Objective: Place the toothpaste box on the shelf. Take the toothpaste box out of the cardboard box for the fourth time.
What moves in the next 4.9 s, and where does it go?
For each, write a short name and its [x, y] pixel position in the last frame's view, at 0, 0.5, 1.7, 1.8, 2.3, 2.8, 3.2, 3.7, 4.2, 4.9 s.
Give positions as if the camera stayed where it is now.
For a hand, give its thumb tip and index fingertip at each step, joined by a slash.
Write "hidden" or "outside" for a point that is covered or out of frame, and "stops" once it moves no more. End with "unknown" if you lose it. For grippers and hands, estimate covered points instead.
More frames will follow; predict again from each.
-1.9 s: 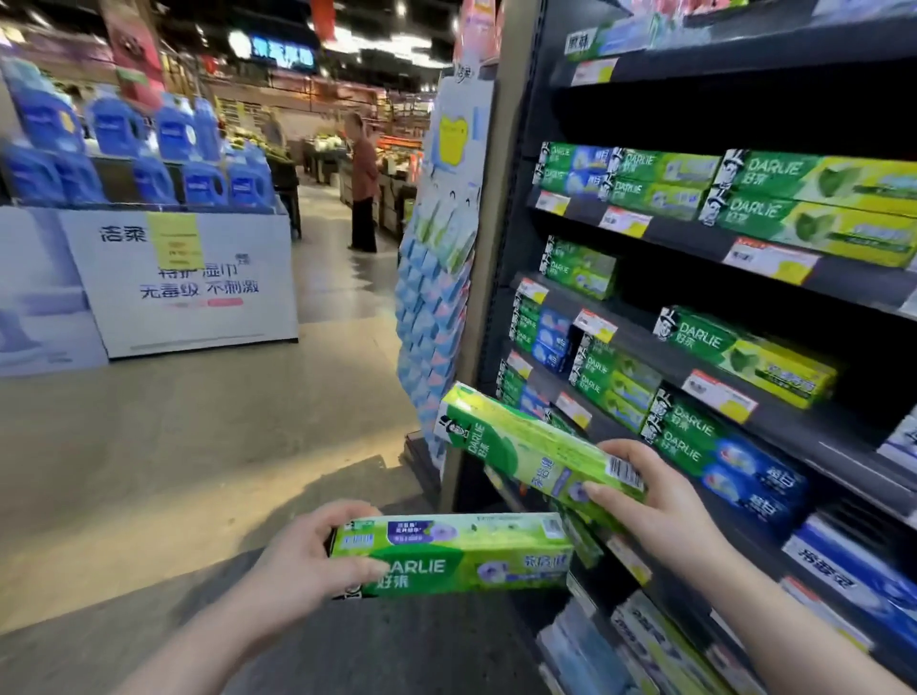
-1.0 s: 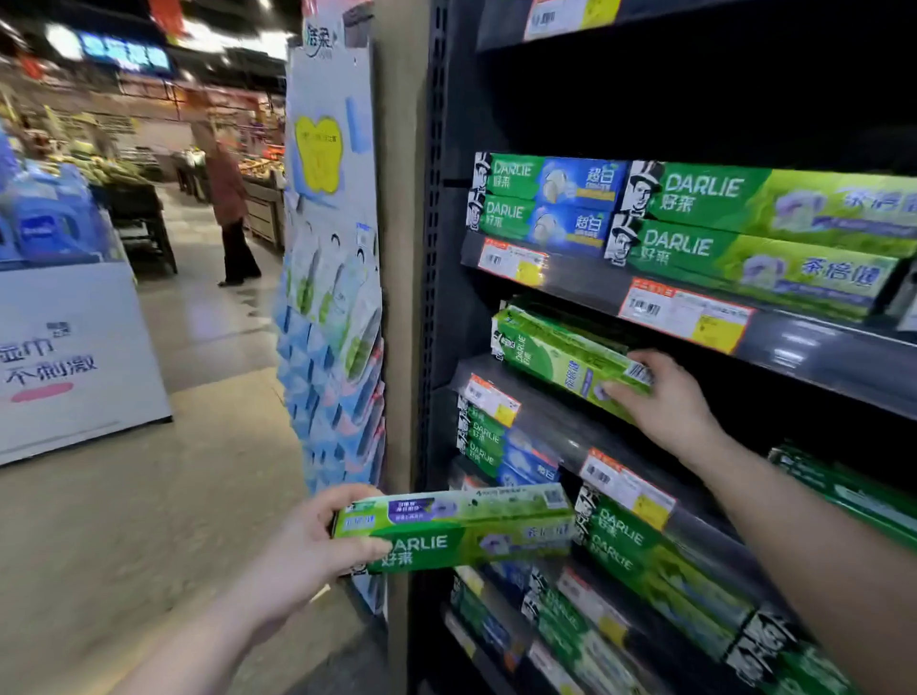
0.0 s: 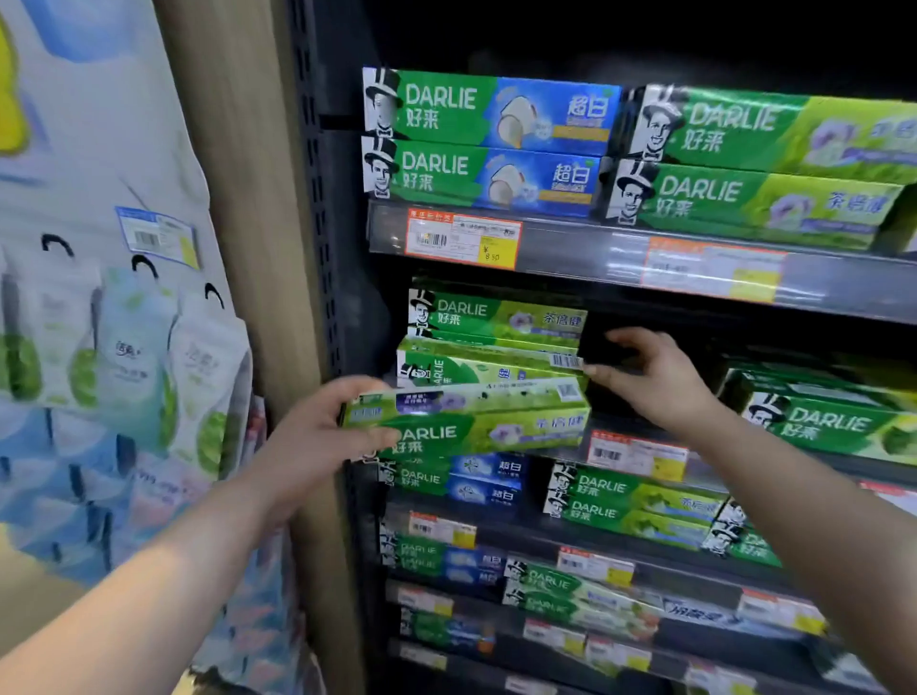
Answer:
green Darlie toothpaste box: [467, 417] [489, 336] [494, 332] [493, 330] [491, 324] [492, 322] [490, 323] [490, 323] hidden hidden
left hand: [404, 442]/[397, 399] [437, 331]/[434, 297] [426, 369]/[436, 338] [425, 370]/[435, 339] [424, 376]/[434, 344] [443, 373]/[420, 324] [452, 380]/[404, 314] [687, 580]/[656, 517] outside unknown
right hand: [584, 371]/[601, 336] [642, 401]/[653, 374] [574, 392]/[556, 368] [574, 390]/[556, 365] [589, 388]/[551, 356] [581, 393]/[560, 353] [605, 416]/[617, 370] [884, 641]/[886, 566] unknown

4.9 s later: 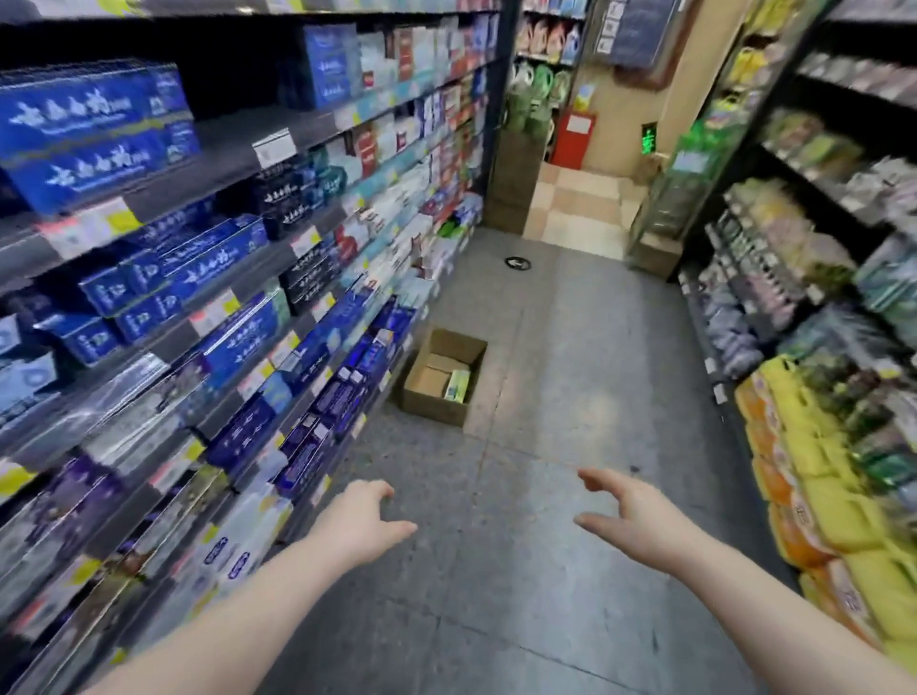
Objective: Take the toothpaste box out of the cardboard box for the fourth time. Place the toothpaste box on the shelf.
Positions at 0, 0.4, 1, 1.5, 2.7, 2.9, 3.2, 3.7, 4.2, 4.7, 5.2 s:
green Darlie toothpaste box: [453, 384] [453, 384] [453, 384] [453, 384] [453, 384] [453, 384] [451, 388] [441, 357] [443, 357] [436, 302] [455, 230]
green Darlie toothpaste box: [463, 387] [463, 387] [463, 387] [463, 387] [463, 387] [463, 387] [463, 387] [461, 384] [461, 383] [461, 329] [484, 243]
left hand: [416, 519]/[390, 489] [481, 389]/[459, 377] [503, 297]/[484, 298] [469, 267]/[453, 271] [462, 364]/[450, 370] [462, 377]/[447, 382] [461, 386]/[441, 391] [462, 391]/[443, 393] [462, 390]/[449, 390] [470, 335]/[454, 337] [500, 253]/[485, 249]
right hand: [572, 512]/[574, 465] [581, 380]/[582, 356] [577, 265]/[570, 255] [527, 234]/[518, 230] [459, 352]/[447, 355] [460, 367]/[445, 369] [463, 379]/[445, 380] [453, 350]/[443, 349] [455, 351]/[444, 350] [449, 297]/[436, 295] [460, 228]/[445, 223]

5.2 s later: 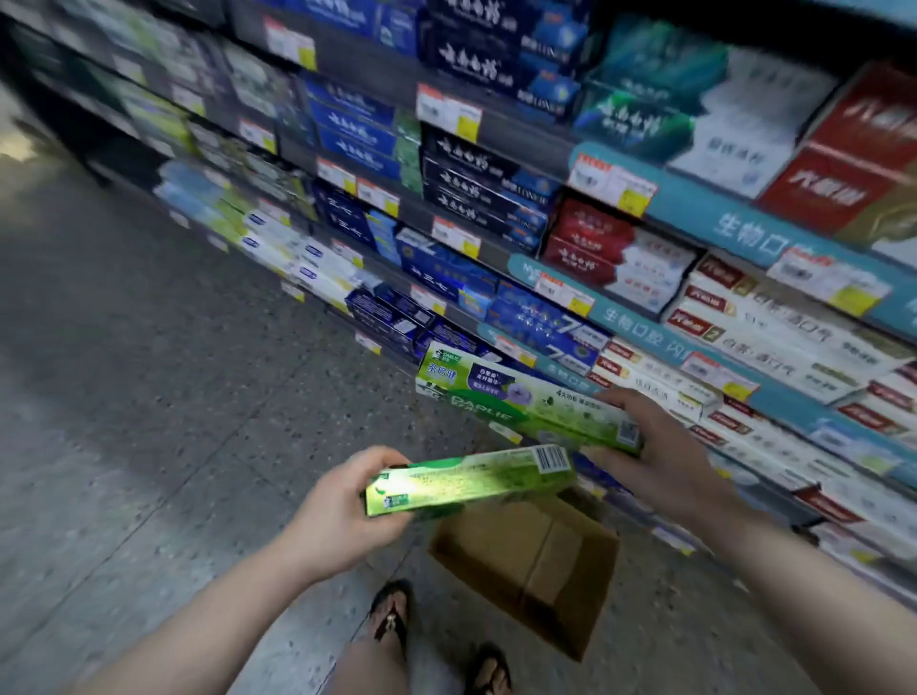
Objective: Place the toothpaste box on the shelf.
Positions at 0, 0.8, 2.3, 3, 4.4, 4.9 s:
green Darlie toothpaste box: [527, 400] outside outside outside outside outside
green Darlie toothpaste box: [470, 481] outside outside outside outside outside
left hand: [411, 516]/[426, 464] outside outside outside outside outside
right hand: [580, 442]/[581, 389] outside outside outside outside outside

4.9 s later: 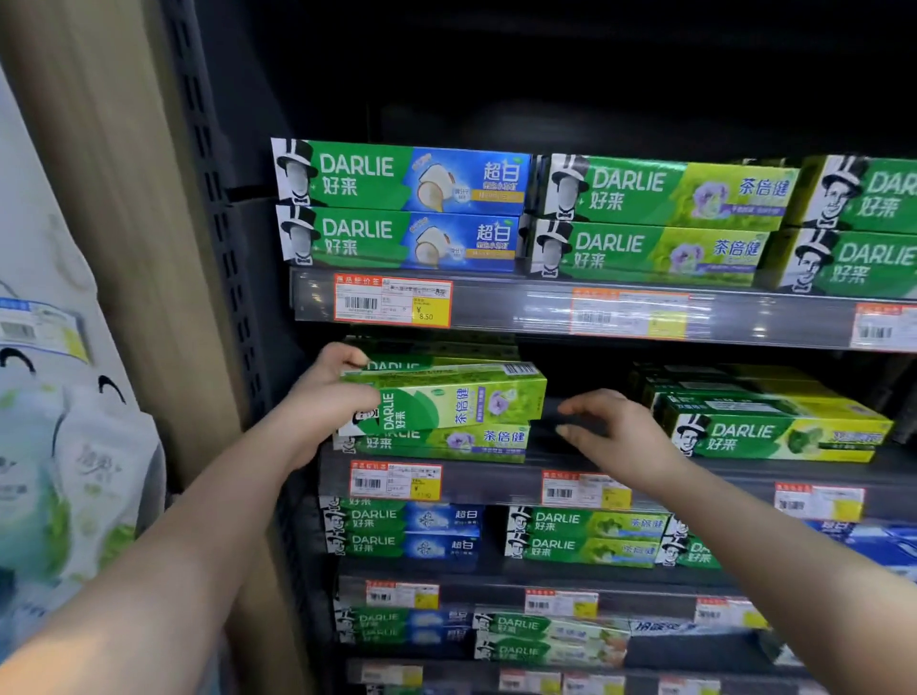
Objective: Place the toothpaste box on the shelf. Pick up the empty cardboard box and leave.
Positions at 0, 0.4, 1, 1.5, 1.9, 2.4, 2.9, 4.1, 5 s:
green Darlie toothpaste box: [441, 398] [435, 397] [431, 394] [422, 392] [425, 392] [418, 396] [418, 396] hidden hidden
left hand: [375, 399]/[374, 361] [374, 412]/[330, 340] [361, 416]/[361, 391] [358, 426]/[349, 374] [358, 424]/[345, 368] [388, 441]/[323, 367] [523, 626]/[505, 575] unknown
right hand: [560, 429]/[558, 409] [526, 438]/[508, 409] [517, 419]/[531, 453] [509, 414]/[530, 448] [514, 414]/[521, 437] [529, 437]/[550, 400] [653, 644]/[665, 579] unknown

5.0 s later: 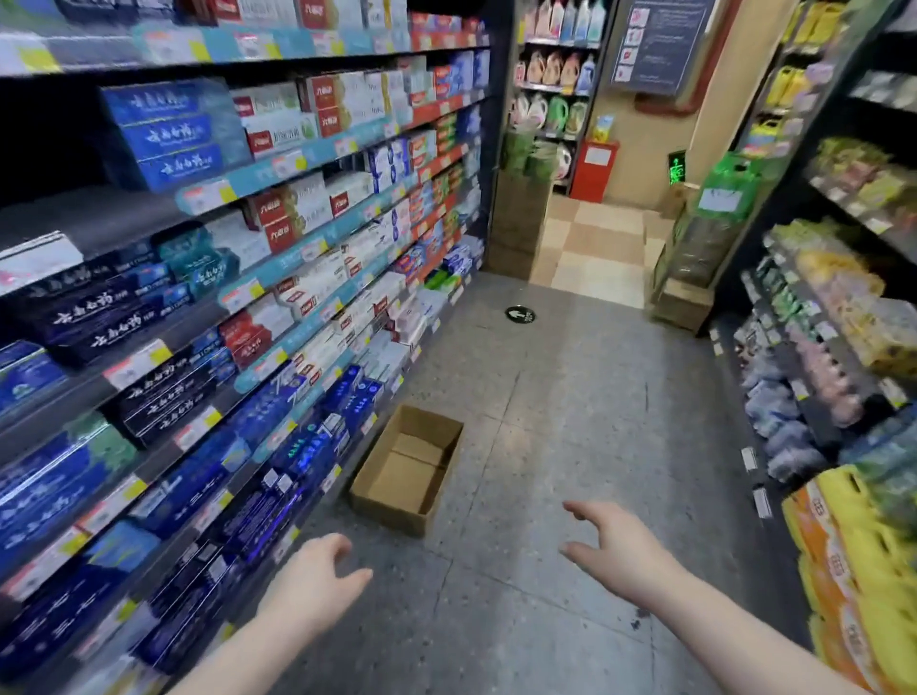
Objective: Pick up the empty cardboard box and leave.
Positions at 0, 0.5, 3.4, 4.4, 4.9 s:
open brown cardboard box: [408, 469] [408, 469] [393, 427] outside outside
left hand: [373, 565]/[351, 544] [398, 422]/[379, 421] [364, 452]/[342, 481] outside unknown
right hand: [558, 543]/[561, 498] [511, 370]/[510, 353] [403, 378]/[399, 369] [214, 584]/[155, 559] outside

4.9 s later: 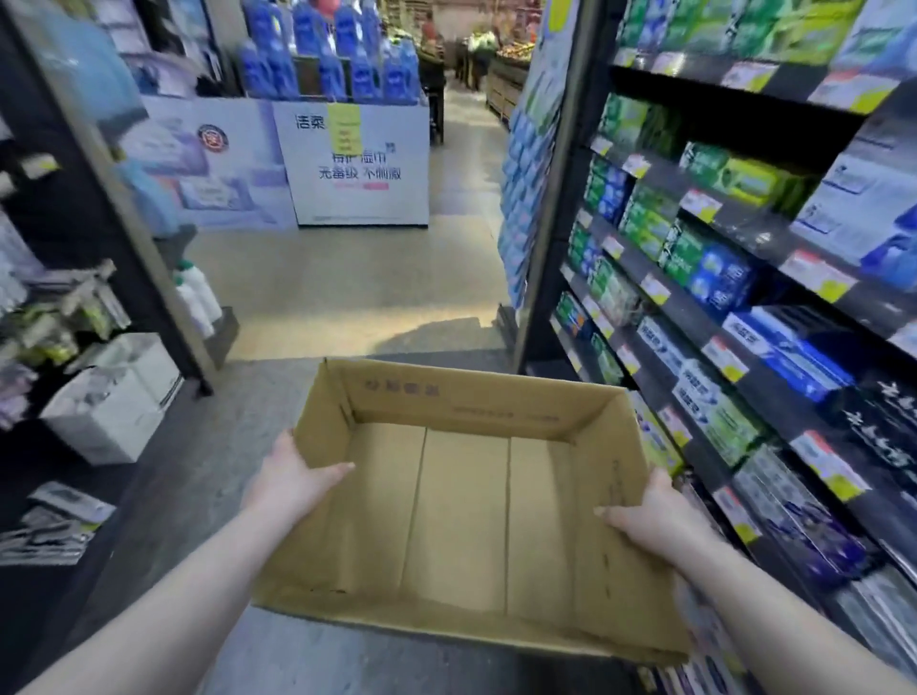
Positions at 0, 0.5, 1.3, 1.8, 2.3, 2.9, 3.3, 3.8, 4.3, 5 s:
open brown cardboard box: [470, 504] [401, 334] [344, 214] [328, 181] [341, 157] [406, 149] [440, 153] [470, 169] [481, 224] [476, 269]
left hand: [355, 459]/[291, 431] [315, 325]/[259, 320] [290, 202]/[265, 203] [282, 172]/[258, 175] [313, 145]/[298, 140] [391, 138]/[383, 135] [434, 141]/[430, 142] [468, 161]/[471, 158] [476, 213]/[480, 210] [468, 256]/[473, 253]
right hand: [593, 504]/[643, 475] [477, 308]/[503, 292] [393, 201]/[413, 198] [367, 170]/[385, 168] [376, 156]/[396, 155] [432, 150]/[450, 152] [454, 154]/[471, 160] [475, 174]/[489, 180] [485, 237]/[497, 243] [478, 283]/[486, 290]

